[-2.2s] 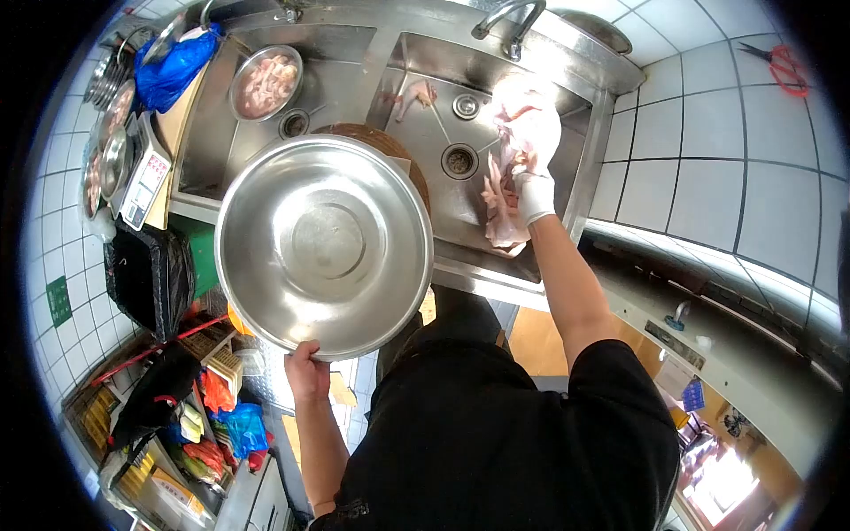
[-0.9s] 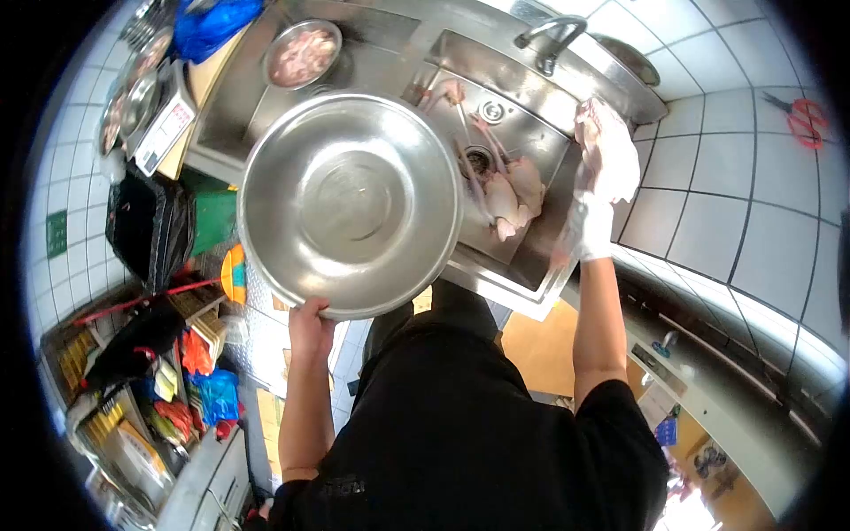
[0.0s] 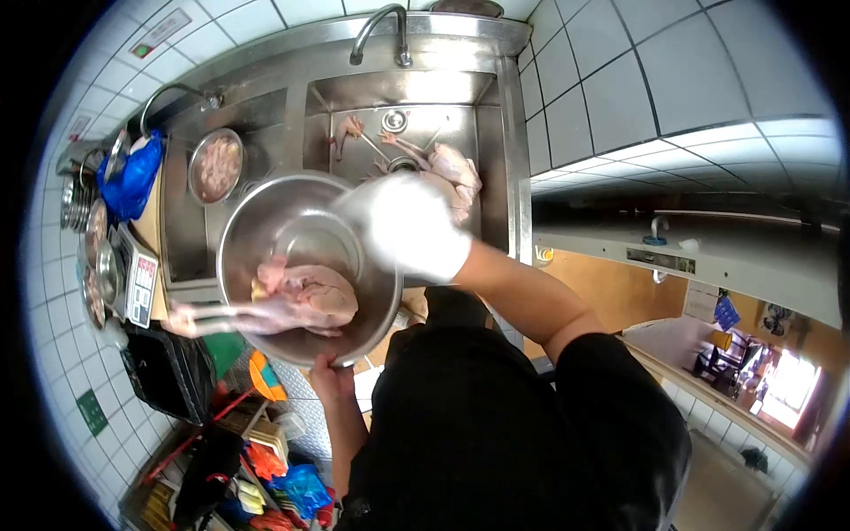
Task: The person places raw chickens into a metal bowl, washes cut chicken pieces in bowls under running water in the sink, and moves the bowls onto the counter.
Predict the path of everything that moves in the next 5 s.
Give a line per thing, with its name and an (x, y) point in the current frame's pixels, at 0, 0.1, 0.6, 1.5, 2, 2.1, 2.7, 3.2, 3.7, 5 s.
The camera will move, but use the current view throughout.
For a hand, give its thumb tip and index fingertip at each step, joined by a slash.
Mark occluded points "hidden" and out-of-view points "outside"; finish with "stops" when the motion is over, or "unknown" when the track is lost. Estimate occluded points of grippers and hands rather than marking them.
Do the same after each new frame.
large steel basin: (309, 268) (310, 271) (309, 297) (314, 271) (304, 277) (302, 278) (313, 269) (316, 273) (319, 300) (302, 283)
whole raw chicken: (308, 297) (308, 300) (313, 315) (314, 303) (306, 306) (304, 306) (313, 314) (291, 328) hidden (316, 326)
bunch of raw chickens: (452, 177) (452, 177) (450, 173) (453, 192) (363, 183) (320, 202) (270, 257) (326, 272) (328, 306) (311, 261)
chicken head and neck piece: (347, 130) (347, 130) (347, 130) (347, 130) (347, 130) (347, 130) (347, 130) (347, 130) (347, 126) (291, 227)
left hand: (332, 352)/(326, 333) (332, 358)/(326, 341) (331, 362)/(319, 344) (329, 356)/(329, 346) (326, 352)/(327, 345) (327, 350)/(327, 344) (327, 351)/(326, 336) (329, 355)/(325, 345) (306, 345)/(312, 339) (327, 350)/(329, 345)
right hand: (377, 224)/(360, 210) (435, 175)/(425, 166) (405, 164)/(405, 145) (438, 142)/(444, 134) outside/(340, 8) (240, 6)/(241, 22) (218, 322)/(207, 296) (411, 144)/(412, 145) (341, 144)/(339, 142) (266, 232)/(278, 219)

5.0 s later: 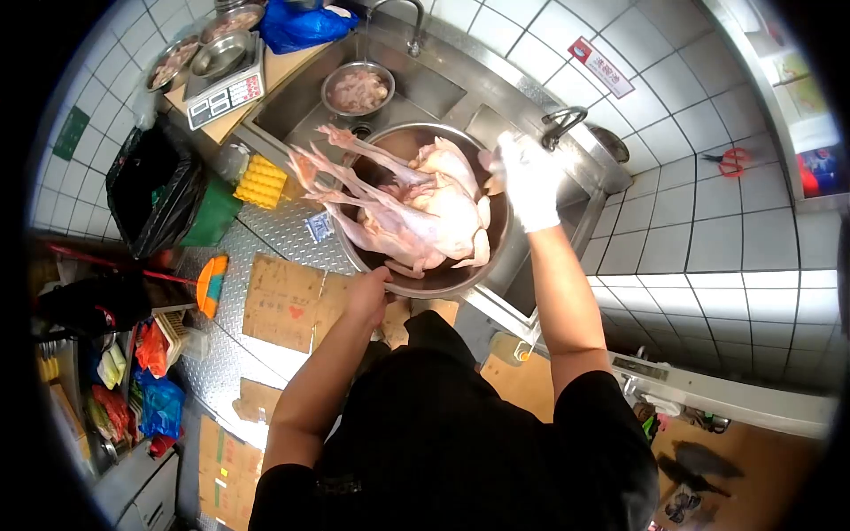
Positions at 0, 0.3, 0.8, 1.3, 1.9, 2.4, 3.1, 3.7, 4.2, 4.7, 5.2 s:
large steel basin: (422, 210) (418, 212) (428, 210) (427, 209) (424, 183) (431, 186) (425, 196) (428, 194) (428, 188) (432, 203) (425, 184)
whole raw chicken: (398, 248) (397, 248) (393, 235) (412, 242) (413, 223) (414, 212) (404, 224) (406, 222) (407, 215) (409, 232) hidden
bunch of raw chickens: (441, 202) (441, 201) (442, 204) (443, 197) (424, 183) (444, 177) (443, 189) (444, 186) (443, 178) (451, 198) (425, 180)
chicken head and neck piece: (493, 165) (495, 184) (487, 181) (500, 181) (499, 170) (499, 164) (498, 171) (502, 175) (503, 167) (505, 179) hidden
left hand: (388, 273)/(392, 272) (390, 273)/(398, 269) (387, 268)/(389, 262) (380, 289)/(362, 280) (402, 483)/(399, 484) (334, 457)/(312, 446) (348, 444)/(327, 430) (372, 444)/(365, 441) (367, 469)/(328, 475) (400, 453)/(379, 467) (341, 497)/(293, 529)
right hand: (499, 150)/(502, 152) (520, 173)/(521, 161) (555, 207)/(551, 205) (519, 195)/(512, 188) (501, 175)/(497, 165) (504, 186)/(498, 175) (508, 206)/(507, 187) (507, 205)/(509, 185) (503, 199)/(503, 179) (502, 208)/(500, 191) (499, 190)/(494, 175)

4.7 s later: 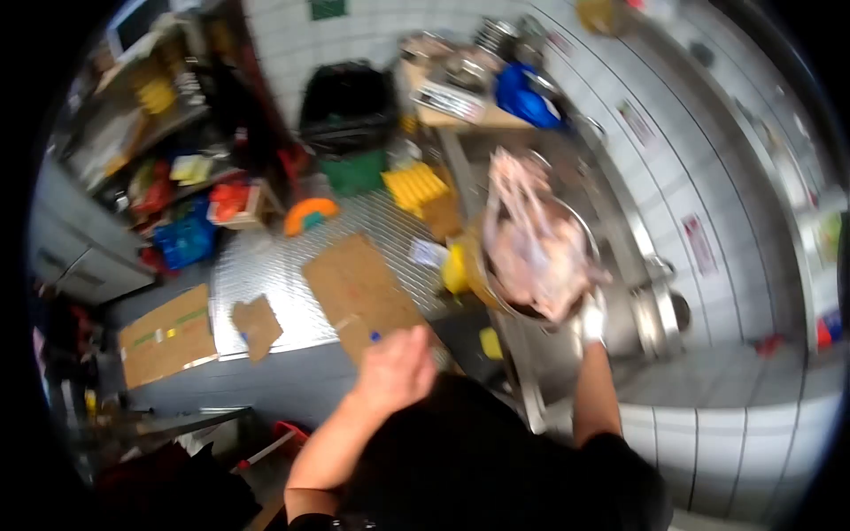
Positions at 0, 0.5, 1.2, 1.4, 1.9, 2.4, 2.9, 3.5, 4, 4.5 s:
large steel basin: (539, 260) (542, 247) (539, 245) (538, 245) (540, 244) (545, 240) (550, 251) (527, 269) (533, 258) (509, 229)
whole raw chicken: (510, 269) hidden hidden hidden hidden hidden (523, 264) (497, 279) (507, 277) (476, 255)
bunch of raw chickens: (554, 265) (543, 244) (543, 244) (541, 242) (544, 242) (550, 239) (561, 248) (548, 269) (549, 259) (530, 228)
chicken head and neck piece: (596, 276) hidden hidden hidden hidden (601, 261) (601, 267) (589, 279) (591, 267) (585, 222)
left hand: (424, 352)/(424, 320) (347, 335)/(290, 297) (243, 355)/(167, 388) (244, 350)/(173, 392) (231, 370)/(161, 416) (184, 422)/(136, 467) (223, 382)/(150, 412) (469, 267)/(457, 244) (483, 245)/(482, 242) (431, 219)/(435, 219)
right hand: (584, 292)/(588, 283) (587, 283)/(589, 274) (568, 272)/(571, 263) (563, 270)/(567, 261) (560, 270)/(565, 259) (579, 278)/(583, 268) (592, 281)/(592, 274) (588, 278)/(588, 273) (590, 272)/(588, 265) (585, 233)/(589, 217)

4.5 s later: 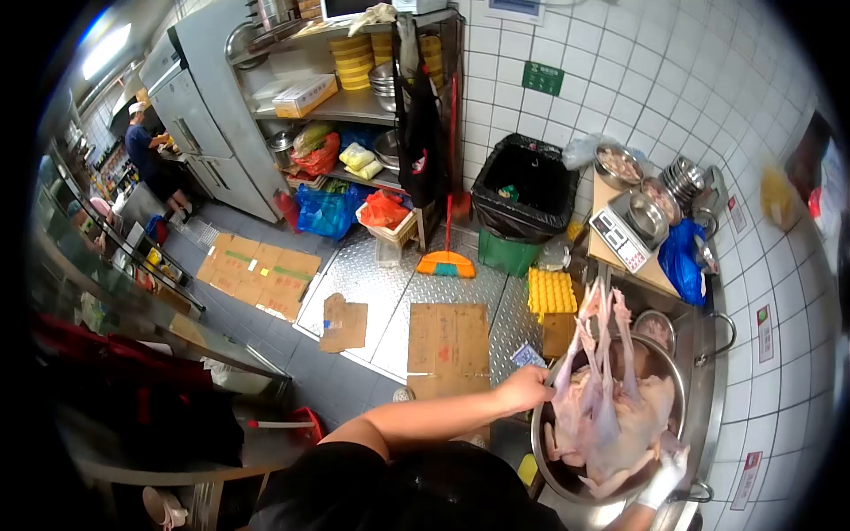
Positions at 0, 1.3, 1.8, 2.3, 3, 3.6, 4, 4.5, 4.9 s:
large steel basin: (608, 417) (335, 169) (321, 120) (329, 87) (337, 88) stops
whole raw chicken: (568, 425) (317, 188) (306, 135) (324, 98) (329, 93) (329, 93) (329, 93) (329, 93) hidden
bunch of raw chickens: (624, 427) (341, 154) (327, 108) (333, 76) stops
chicken head and neck piece: (668, 443) (381, 151) (360, 104) (358, 72) (364, 69) (364, 69) (364, 69) (364, 69) hidden
left hand: (553, 394)/(557, 393) (290, 186)/(293, 183) (285, 133)/(287, 131) (311, 101)/(313, 101) (302, 113)/(306, 120) (293, 310)/(288, 320) (281, 226)/(272, 219) (288, 282)/(286, 281) (281, 317)/(282, 319)
right hand: (662, 452)/(675, 438) (380, 149)/(378, 144) (357, 100)/(359, 100) (347, 89)/(350, 86) (384, 143)/(385, 144) (403, 174)/(404, 175) (401, 193)/(405, 192) (437, 277)/(443, 282) (441, 335)/(442, 340)

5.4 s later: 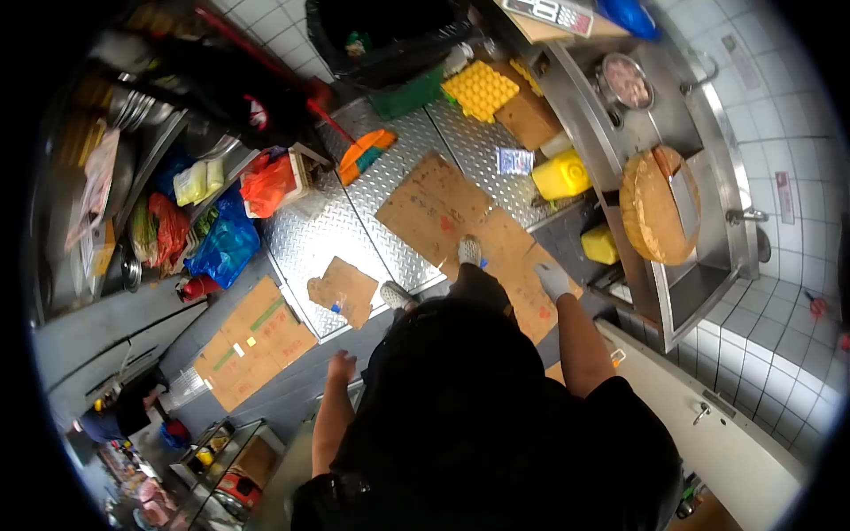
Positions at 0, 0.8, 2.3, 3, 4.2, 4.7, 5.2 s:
left hand: (353, 356)/(346, 351) (360, 252)/(355, 243) (428, 237)/(418, 229) (410, 126)/(404, 122) (526, 54)/(521, 54) (620, 64)/(607, 64) (616, 53)/(606, 64)
right hand: (540, 266)/(539, 265) (562, 313)/(561, 315) (650, 248)/(636, 243) (632, 175)/(619, 169) (689, 84)/(694, 92) (646, 84)/(647, 96) (631, 67)/(635, 78)

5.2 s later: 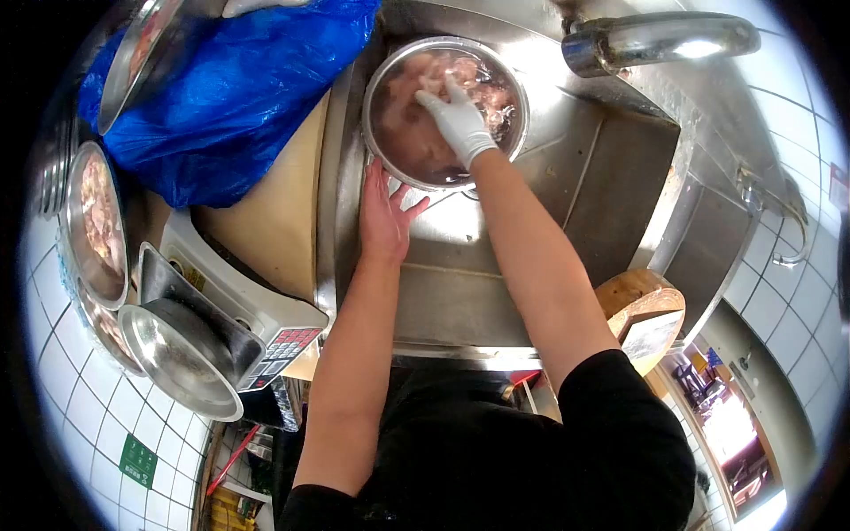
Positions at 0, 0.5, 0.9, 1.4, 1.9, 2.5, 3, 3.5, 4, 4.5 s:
small steel bowl of cut chicken: (445, 114) (445, 116) (445, 114) (440, 140) (437, 158) (439, 156) (442, 154) stops
left hand: (370, 167)/(383, 159) (363, 170)/(385, 162) (371, 163)/(389, 156) (379, 185)/(382, 175) (375, 203)/(379, 192) (372, 193)/(380, 188) (374, 191)/(386, 187) (378, 190)/(386, 183) (380, 185)/(387, 179) (384, 181)/(388, 174)
right hand: (420, 95)/(447, 75) (409, 148)/(410, 125) (449, 120)/(461, 95) (439, 135)/(455, 85) (436, 155)/(447, 100) (432, 160)/(435, 103) (434, 162)/(436, 104) (435, 161)/(439, 102) (436, 157)/(442, 99) (437, 154)/(445, 98)

